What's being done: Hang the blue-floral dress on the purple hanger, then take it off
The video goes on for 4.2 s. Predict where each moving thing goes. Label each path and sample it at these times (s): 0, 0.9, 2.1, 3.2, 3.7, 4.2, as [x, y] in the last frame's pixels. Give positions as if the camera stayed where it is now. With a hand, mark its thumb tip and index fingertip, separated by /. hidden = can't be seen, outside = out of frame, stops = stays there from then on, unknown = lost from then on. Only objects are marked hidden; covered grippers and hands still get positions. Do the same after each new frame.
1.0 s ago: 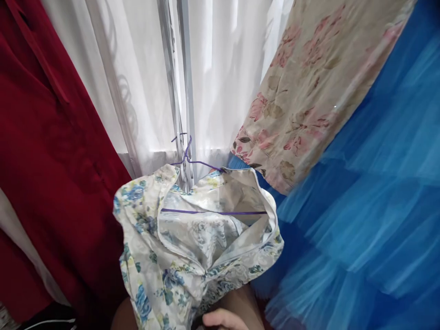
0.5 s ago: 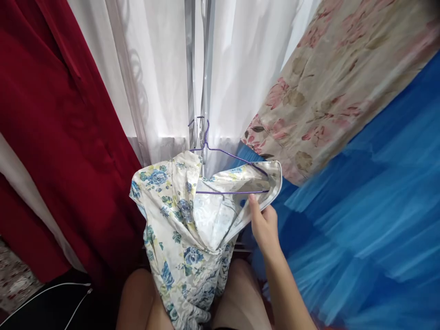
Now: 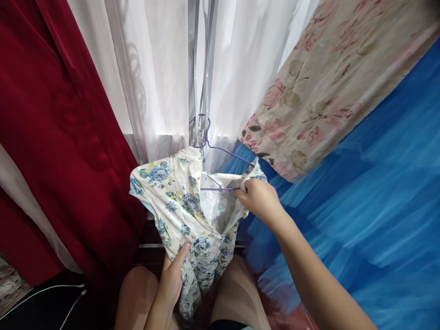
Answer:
blue-floral white dress: [192, 225] [195, 220] [208, 205] [211, 208] [206, 205] [216, 209]
left hand: [187, 243]/[178, 228] [187, 246]/[179, 233] [198, 266]/[197, 255] [204, 165]/[206, 165] [200, 154]/[200, 160] unknown
right hand: [240, 192]/[246, 200] [228, 163]/[230, 166] [200, 265]/[204, 278] [210, 173]/[210, 182] [212, 175]/[216, 182] [233, 192]/[234, 200]

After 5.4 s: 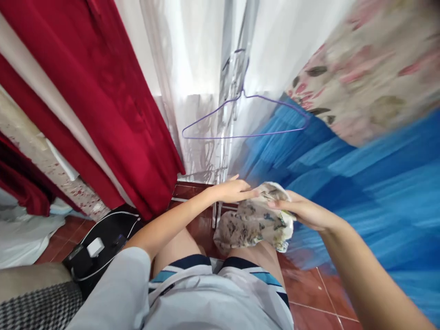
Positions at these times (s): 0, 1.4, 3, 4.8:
blue-floral white dress: [254, 222] [224, 171] [228, 176] [214, 181]
left hand: [262, 198]/[251, 204] [189, 122]/[194, 123] [159, 112]/[165, 102] unknown
right hand: [269, 205]/[257, 196] [279, 134]/[283, 124] [312, 121]/[290, 126] [231, 198]/[230, 200]

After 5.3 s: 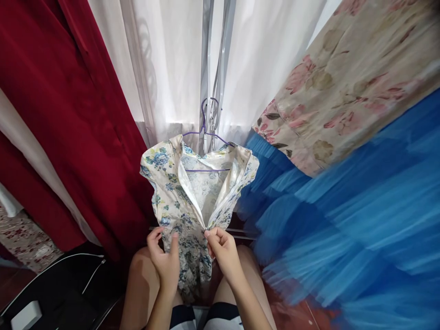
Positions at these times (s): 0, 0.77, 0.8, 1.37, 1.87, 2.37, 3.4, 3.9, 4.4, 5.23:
blue-floral white dress: [195, 206] [204, 189] [204, 189] [200, 190] [203, 192] [206, 185] [206, 185] [206, 185] [206, 185] [203, 195]
black smartphone: hidden hidden hidden hidden [70, 310] [173, 243] [188, 241] [69, 302] [65, 314] [66, 319]
left hand: [180, 234]/[170, 227] [214, 239]/[215, 244] [214, 240]/[215, 244] [161, 255]/[163, 251] [94, 299]/[61, 311] unknown
right hand: [205, 230]/[209, 243] [210, 142]/[210, 151] [209, 142]/[210, 151] [210, 157]/[211, 165] [209, 157]/[209, 165] [190, 238]/[180, 237] [203, 238]/[192, 231] [212, 247]/[202, 246] [205, 191]/[198, 189] [208, 160]/[210, 169]

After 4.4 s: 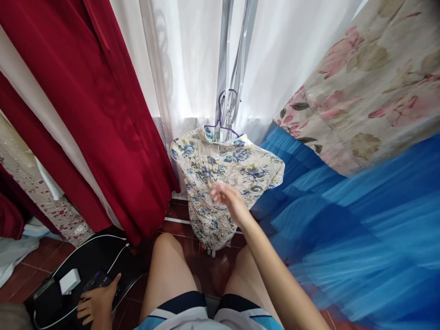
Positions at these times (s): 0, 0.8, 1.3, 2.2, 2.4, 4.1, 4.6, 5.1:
blue-floral white dress: [220, 182] [218, 192] [221, 190] [242, 249] [251, 231] [219, 184] [223, 187] [227, 190]
purple wire hanger: [221, 128] [221, 128] [221, 128] [221, 128] [221, 128] [195, 116] [220, 121] [257, 128]
left hand: [120, 266]/[84, 283] [226, 144]/[228, 146] [166, 146]/[169, 148] [254, 234]/[253, 210] [229, 224]/[225, 228] [181, 130]/[183, 133] unknown
right hand: [220, 188]/[213, 185] [225, 156]/[226, 166] [232, 183]/[234, 193] [261, 209]/[264, 218] [285, 163]/[285, 166] [281, 127]/[266, 125] unknown

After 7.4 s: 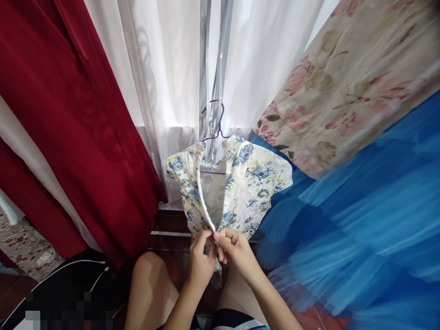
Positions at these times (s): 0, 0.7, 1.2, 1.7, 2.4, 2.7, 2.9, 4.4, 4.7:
blue-floral white dress: [223, 192] [211, 208] [221, 198] [220, 201] [216, 199] [224, 194] [228, 201] [202, 214] [207, 204]
left hand: [214, 240]/[217, 238] [206, 211]/[204, 191] [219, 151]/[218, 158] [210, 142]/[211, 149] [176, 141]/[177, 141] [169, 170]/[170, 171] [197, 185]/[198, 187] [167, 179]/[167, 176] [166, 164]/[163, 170]
right hand: [217, 232]/[220, 247] [226, 156]/[226, 166] [225, 160]/[227, 171] [218, 164]/[225, 173] [220, 181]/[225, 189] [234, 188]/[238, 197] [252, 201]/[256, 210] [240, 177]/[237, 167] [239, 179]/[231, 175]

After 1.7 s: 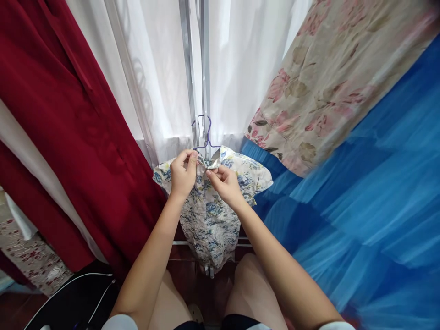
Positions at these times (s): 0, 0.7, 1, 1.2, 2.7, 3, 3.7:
blue-floral white dress: [210, 204] [208, 202] [217, 198] [223, 204] [199, 218] [202, 208] [198, 223]
left hand: [196, 152]/[199, 158] [168, 153]/[170, 153] [166, 179]/[167, 179] [193, 191]/[194, 193] [164, 187]/[164, 184] [162, 174]/[160, 179] [158, 170]/[153, 178]
right hand: [206, 171]/[213, 178] [211, 185]/[217, 192] [226, 191]/[230, 199] [246, 202]/[250, 211] [231, 180]/[228, 171] [230, 183]/[223, 179] [236, 186]/[231, 189]

